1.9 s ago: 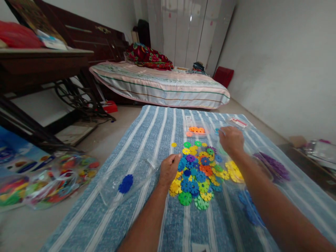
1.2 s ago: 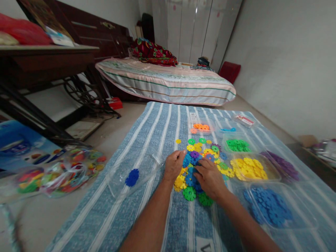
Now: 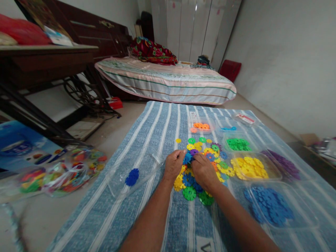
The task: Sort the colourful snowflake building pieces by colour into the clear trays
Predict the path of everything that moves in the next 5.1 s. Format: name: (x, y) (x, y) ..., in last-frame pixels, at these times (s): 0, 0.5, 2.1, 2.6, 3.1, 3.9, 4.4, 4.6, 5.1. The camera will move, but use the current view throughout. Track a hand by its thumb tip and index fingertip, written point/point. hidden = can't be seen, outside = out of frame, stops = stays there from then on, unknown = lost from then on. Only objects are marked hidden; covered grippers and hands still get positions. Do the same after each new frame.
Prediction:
right hand: (193, 164)/(191, 168) (207, 152)/(205, 157) (196, 167)/(192, 168) (131, 177)/(134, 179) (197, 157)/(200, 158) (147, 164)/(150, 171) (178, 161)/(176, 163) (198, 168)/(198, 168) (199, 165)/(199, 172)

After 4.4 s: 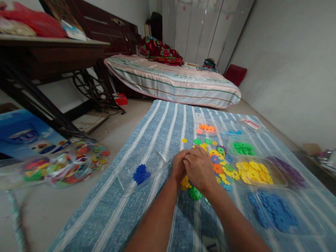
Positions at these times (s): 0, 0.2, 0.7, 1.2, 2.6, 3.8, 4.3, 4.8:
right hand: (186, 160)/(184, 161) (204, 169)/(204, 168) (205, 165)/(205, 172) (203, 152)/(203, 156) (219, 182)/(217, 185) (196, 177)/(192, 176) (248, 168)/(245, 166) (186, 189)/(188, 180)

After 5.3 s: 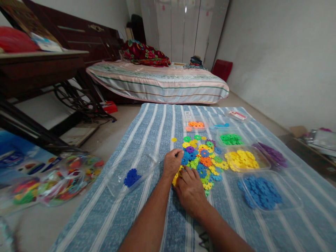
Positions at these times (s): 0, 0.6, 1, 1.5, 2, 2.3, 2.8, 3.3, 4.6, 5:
right hand: (177, 183)/(175, 180) (224, 162)/(224, 163) (181, 185)/(183, 176) (180, 187)/(177, 184) (238, 161)/(238, 158) (201, 180)/(201, 171) (187, 178)/(186, 174) (199, 167)/(196, 168) (217, 181)/(213, 178) (234, 194)/(232, 189)

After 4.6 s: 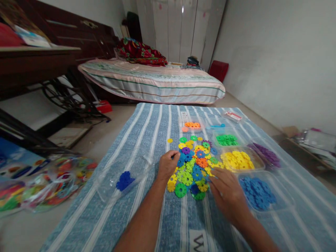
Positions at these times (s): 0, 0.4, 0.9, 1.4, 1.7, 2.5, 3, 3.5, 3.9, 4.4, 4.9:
right hand: (213, 183)/(209, 180) (230, 197)/(228, 191) (177, 195)/(178, 188) (194, 194)/(188, 193) (197, 193)/(192, 192) (217, 148)/(216, 147) (178, 198)/(179, 188) (200, 170)/(196, 173) (203, 165)/(201, 164) (185, 181)/(184, 178) (197, 180)/(192, 180)

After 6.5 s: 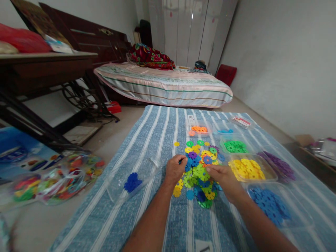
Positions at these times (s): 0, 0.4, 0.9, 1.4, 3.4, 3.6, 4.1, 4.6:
lime green snowflake piece: (205, 172) (200, 173) (195, 174) (148, 170) (154, 171) stops
left hand: (185, 159)/(188, 160) (189, 159)/(191, 160) (190, 168)/(192, 170) (144, 167)/(147, 168) (244, 177)/(240, 183) (253, 173)/(252, 166) (200, 180)/(196, 181) (206, 183)/(202, 182)
right hand: (206, 168)/(205, 177) (201, 169)/(202, 175) (210, 181)/(206, 189) outside (207, 240)/(191, 231) (212, 241)/(198, 238) (214, 243)/(202, 243) (215, 244)/(203, 243)

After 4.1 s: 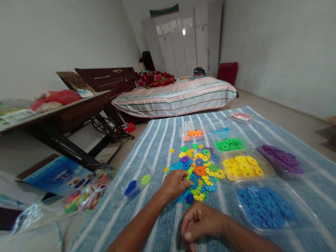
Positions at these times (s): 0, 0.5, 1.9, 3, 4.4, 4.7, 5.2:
left hand: (190, 184)/(187, 185) (195, 186)/(192, 186) (193, 182)/(192, 180) (184, 188)/(185, 186) (203, 139)/(204, 139) (183, 183)/(187, 185) (187, 201)/(189, 194)
right hand: (187, 242)/(183, 244) (187, 243)/(183, 244) (187, 243)/(184, 245) (186, 243)/(183, 243) (186, 242)/(180, 241) (187, 243)/(187, 250) (187, 244)/(187, 249)

